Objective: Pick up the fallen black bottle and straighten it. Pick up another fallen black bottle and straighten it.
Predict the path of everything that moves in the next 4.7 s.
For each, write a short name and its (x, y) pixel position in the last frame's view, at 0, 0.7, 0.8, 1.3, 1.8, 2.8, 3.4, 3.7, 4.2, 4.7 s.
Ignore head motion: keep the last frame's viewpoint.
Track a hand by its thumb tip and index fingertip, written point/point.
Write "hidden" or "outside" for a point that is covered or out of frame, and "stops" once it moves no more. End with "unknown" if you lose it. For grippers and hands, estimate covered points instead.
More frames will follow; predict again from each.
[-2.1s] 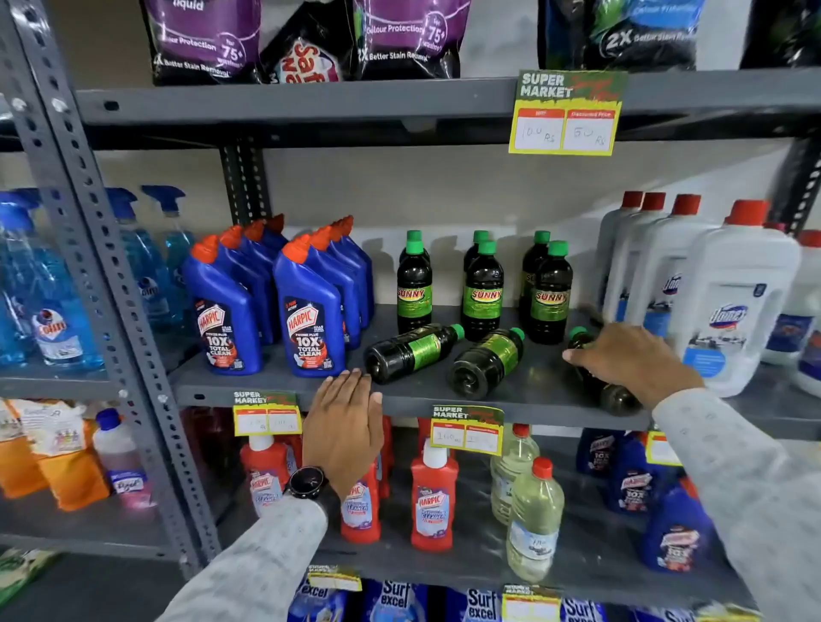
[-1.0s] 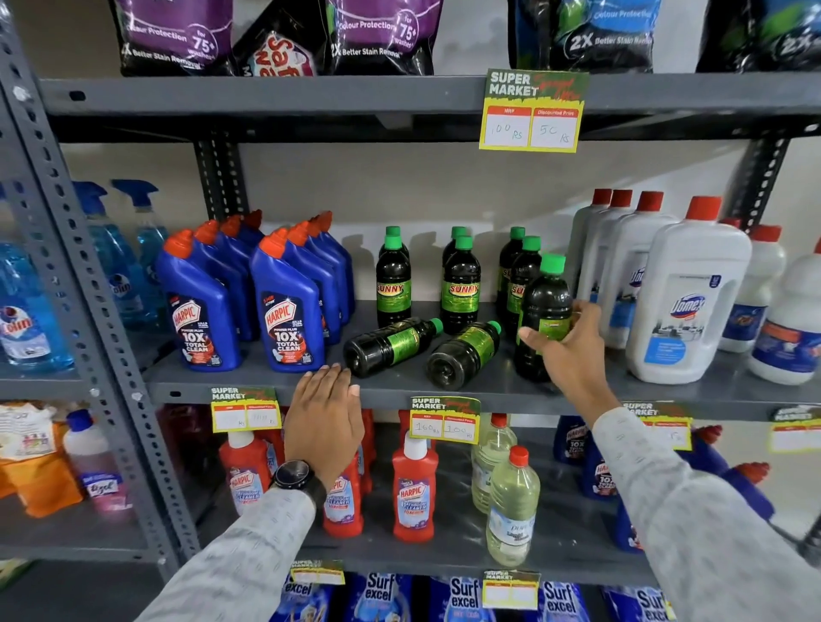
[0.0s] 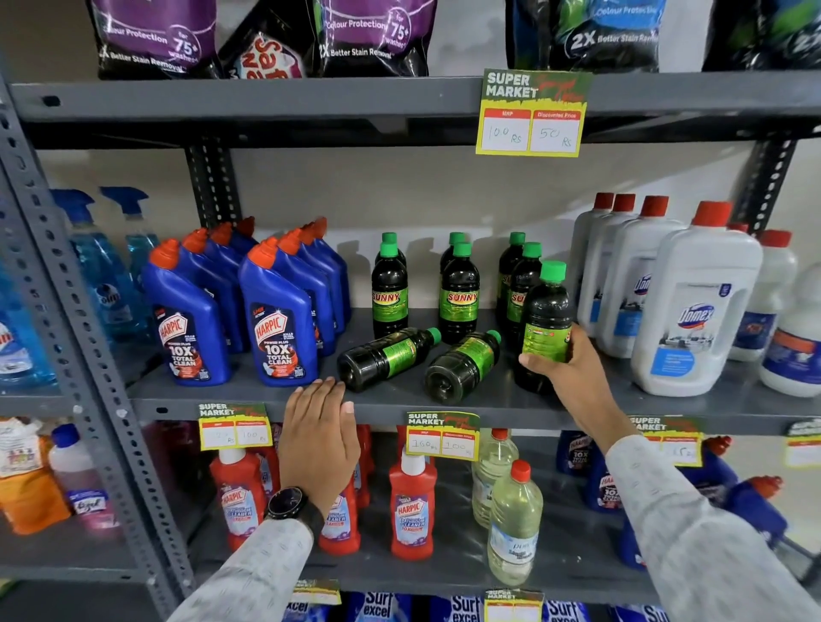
black Sunny bottle with green cap: (462, 367) (462, 367) (462, 367) (462, 367) (462, 369) (466, 326) (468, 327) (471, 326) stops
right hand: (520, 363)/(545, 329) (527, 358)/(559, 323) (530, 357)/(560, 322) (552, 341)/(596, 312) (447, 325)/(479, 352) (441, 340)/(490, 297) (447, 354)/(468, 325) (451, 361)/(473, 327) (450, 361)/(477, 323) (450, 359)/(486, 325)

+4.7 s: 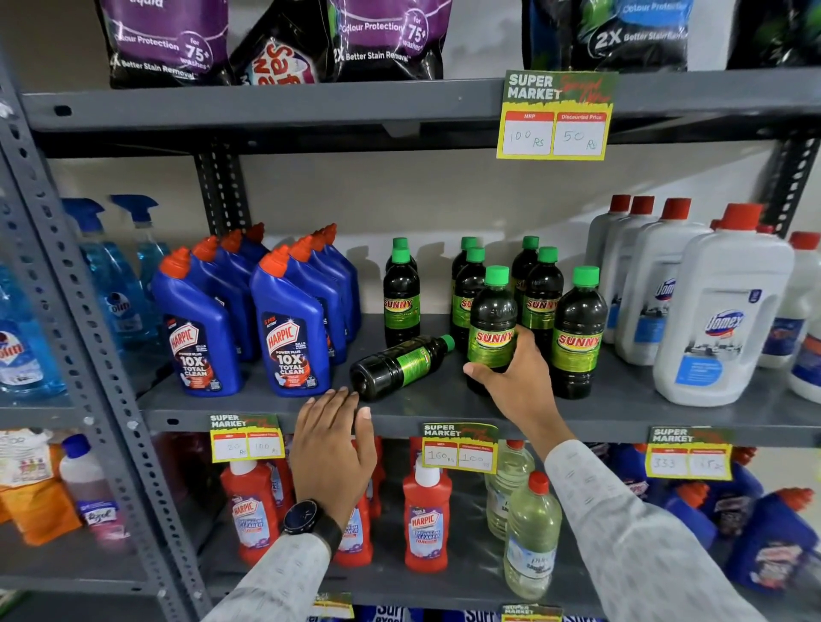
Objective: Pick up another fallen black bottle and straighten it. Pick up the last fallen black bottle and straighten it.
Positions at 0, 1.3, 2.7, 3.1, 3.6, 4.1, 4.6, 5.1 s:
black Sunny bottle with green cap: (400, 364) (398, 353) (410, 332) (410, 332) (410, 331) (410, 331) (403, 334) (403, 334)
left hand: (360, 414)/(352, 400) (360, 418)/(353, 403) (371, 400)/(370, 391) (371, 399)/(369, 392) (371, 398)/(370, 389) (405, 365)/(373, 332) (416, 380)/(391, 327) (417, 381)/(388, 325)
right hand: (466, 369)/(503, 332) (383, 336)/(415, 336) (398, 362)/(413, 319) (398, 366)/(414, 320) (386, 371)/(427, 326) (460, 341)/(484, 307) (480, 379)/(508, 340) (473, 384)/(505, 340)

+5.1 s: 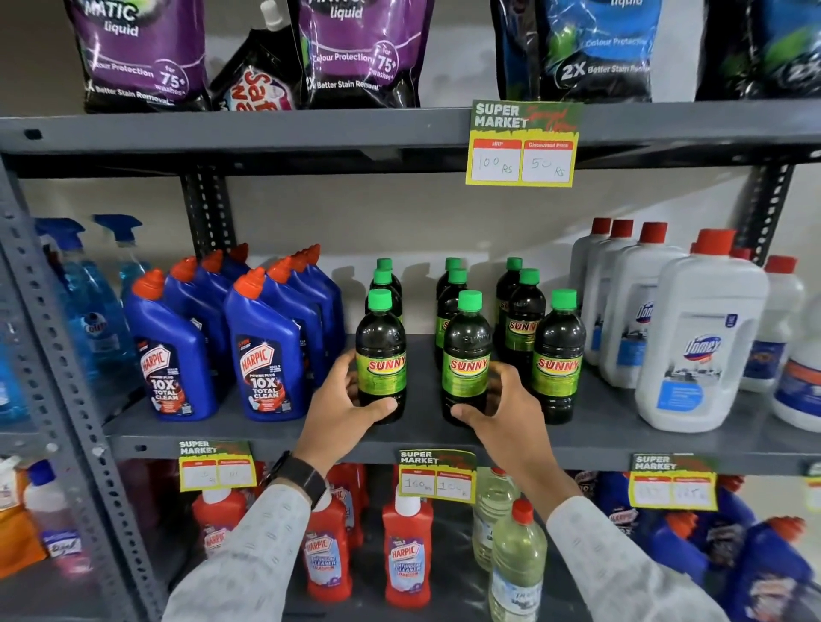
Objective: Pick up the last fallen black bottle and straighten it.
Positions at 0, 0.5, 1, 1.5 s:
left hand: (394, 406)/(366, 348) (484, 416)/(429, 355) (478, 409)/(447, 355) (484, 411)/(448, 355)
right hand: (451, 409)/(485, 364) (534, 397)/(577, 355) (534, 402)/(567, 362) (537, 405)/(569, 360)

